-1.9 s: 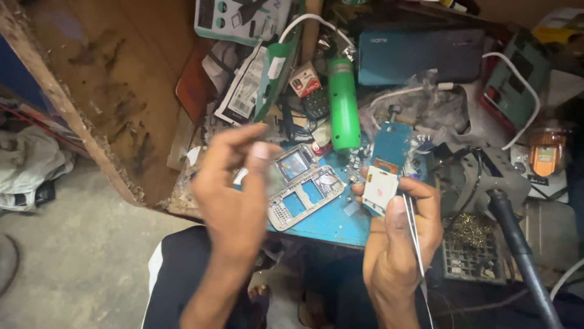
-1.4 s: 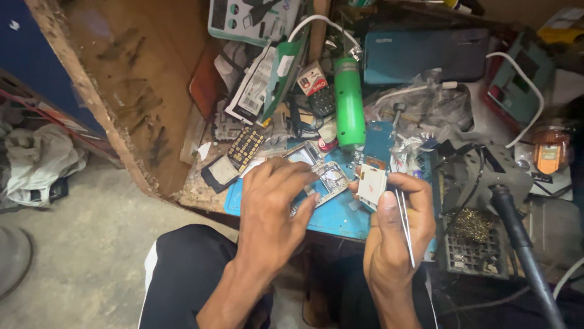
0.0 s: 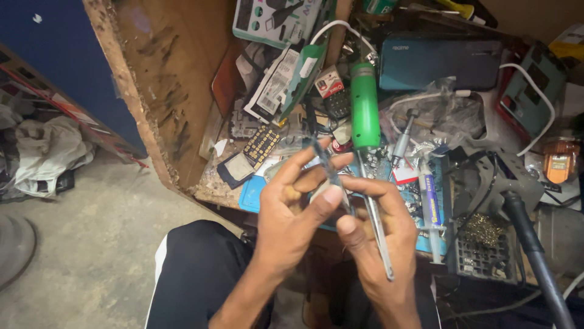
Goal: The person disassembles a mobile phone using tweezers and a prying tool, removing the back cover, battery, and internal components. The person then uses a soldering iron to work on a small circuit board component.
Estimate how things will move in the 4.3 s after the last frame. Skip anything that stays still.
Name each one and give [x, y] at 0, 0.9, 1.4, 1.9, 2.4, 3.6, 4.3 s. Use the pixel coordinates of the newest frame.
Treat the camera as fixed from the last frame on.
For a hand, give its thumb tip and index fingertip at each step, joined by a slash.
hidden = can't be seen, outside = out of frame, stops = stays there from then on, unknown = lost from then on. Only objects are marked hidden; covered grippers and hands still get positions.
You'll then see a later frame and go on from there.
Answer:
blue circuit board with white display: [330, 178] [378, 183] [376, 184] [369, 184] [370, 185] [372, 184] [386, 180]
metal tweezers: [375, 218] [413, 219] [413, 220] [406, 219] [406, 219] [410, 221] [420, 217]
grey translucent phone front cover: hidden [306, 165] [309, 164] [254, 124] [260, 140] stops
beige phone housing frame: [324, 190] [324, 190] [324, 190] [324, 190] [324, 190] [267, 130] [278, 137]
left hand: [336, 192]/[325, 140] [285, 172]/[288, 156] [281, 169]/[283, 153] [240, 144]/[232, 132] [279, 166]/[278, 153] [241, 144]/[239, 137] [362, 186]/[371, 177]
right hand: [339, 216]/[347, 181] [386, 207]/[395, 184] [385, 208]/[394, 186] [379, 208]/[388, 186] [382, 208]/[388, 186] [388, 210]/[390, 185] [407, 202]/[405, 181]

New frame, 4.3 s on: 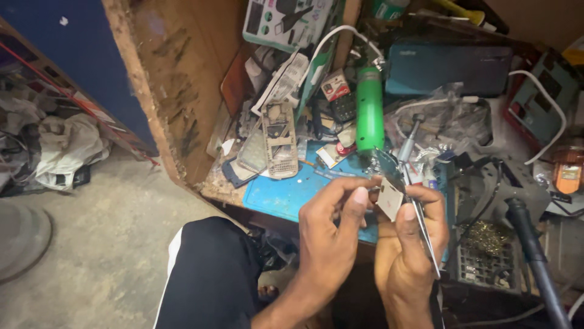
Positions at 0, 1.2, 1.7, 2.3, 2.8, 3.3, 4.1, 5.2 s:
blue circuit board with white display: [388, 186] [347, 183] [346, 182] [343, 182] [346, 184] [349, 188] [358, 196] [330, 190]
metal tweezers: [422, 224] [447, 228] [446, 242] [443, 237] [437, 237] [395, 228] [407, 234] [408, 226]
left hand: [364, 191]/[373, 183] [333, 182]/[351, 149] [324, 177]/[355, 149] [323, 177]/[354, 148] [327, 183]/[351, 151] [348, 203]/[353, 154] [330, 181]/[336, 169] [306, 171]/[308, 164]
right hand: [408, 208]/[408, 188] [454, 225]/[443, 184] [419, 221]/[420, 205] [400, 224]/[398, 216] [419, 218]/[412, 200] [339, 231]/[370, 192] [384, 217]/[374, 199] [401, 214]/[388, 183]

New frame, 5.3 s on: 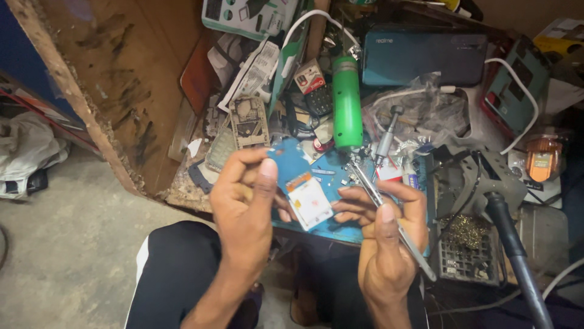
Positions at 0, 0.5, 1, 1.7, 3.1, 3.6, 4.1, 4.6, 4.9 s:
blue circuit board with white display: [299, 185] [262, 169] [269, 174] [302, 186] [336, 206] [339, 206] [328, 207] [341, 200] [345, 203]
metal tweezers: [391, 219] [377, 218] [363, 191] [374, 147] [388, 156] stops
dark grey soldering iron: [514, 253] [514, 253] [514, 253] [514, 253] [514, 253] [529, 259] [540, 263] [470, 258] [460, 257]
left hand: [271, 167]/[273, 158] [223, 150]/[232, 147] [229, 155]/[236, 149] [269, 164]/[276, 159] [323, 197]/[331, 192] [330, 194]/[330, 167] [348, 233]/[329, 183] [336, 224]/[327, 175] [329, 221]/[324, 172]
right hand: [387, 209]/[380, 187] [377, 209]/[381, 199] [367, 204]/[373, 196] [356, 189]/[382, 142] [439, 295]/[423, 261] [538, 300]/[567, 256] [555, 267]/[501, 271] [480, 292]/[477, 260] [436, 240]/[458, 231]

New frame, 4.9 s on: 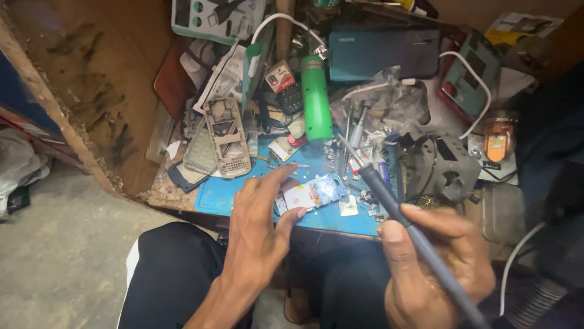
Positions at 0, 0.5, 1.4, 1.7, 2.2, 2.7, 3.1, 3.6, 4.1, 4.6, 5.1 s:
dark grey soldering iron: [411, 230] [394, 239] [377, 251] [375, 250] [375, 251] [376, 253] [377, 255] [381, 258] [383, 261] [381, 260] [379, 257]
left hand: [300, 213]/[290, 166] [304, 214]/[291, 178] [302, 214]/[292, 186] stops
right hand: [390, 218]/[409, 208] [371, 233]/[383, 225] [361, 242]/[366, 235] [357, 241]/[364, 233] [356, 243]/[365, 234] [359, 245]/[366, 239] [362, 247]/[369, 240] [367, 249]/[374, 244] [367, 252]/[375, 247] [366, 252]/[374, 247] [365, 247]/[372, 242]

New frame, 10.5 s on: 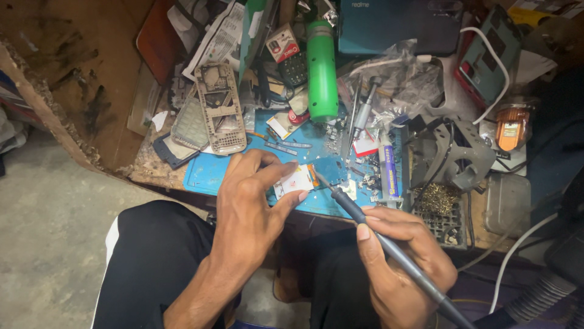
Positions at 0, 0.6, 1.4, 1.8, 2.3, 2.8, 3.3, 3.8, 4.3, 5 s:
dark grey soldering iron: [380, 238] [376, 232] [382, 241] [384, 244] [394, 246] [394, 244] [374, 249] [377, 248] [389, 250] [387, 249]
left hand: [302, 195]/[293, 165] [302, 197]/[292, 165] [302, 196]/[292, 165] [302, 196]/[292, 164] [302, 196]/[294, 166] [304, 192]/[295, 166] [300, 186]/[295, 173] [308, 189]/[300, 174] [307, 186]/[306, 170] [309, 182]/[306, 172]
right hand: [363, 228]/[372, 225] [360, 222]/[367, 217] [365, 230]/[374, 225] [367, 234]/[376, 229] [378, 236]/[388, 231] [377, 232]/[386, 222] [347, 231]/[358, 218] [355, 235]/[364, 220] [368, 237]/[375, 222] [366, 237]/[373, 222]

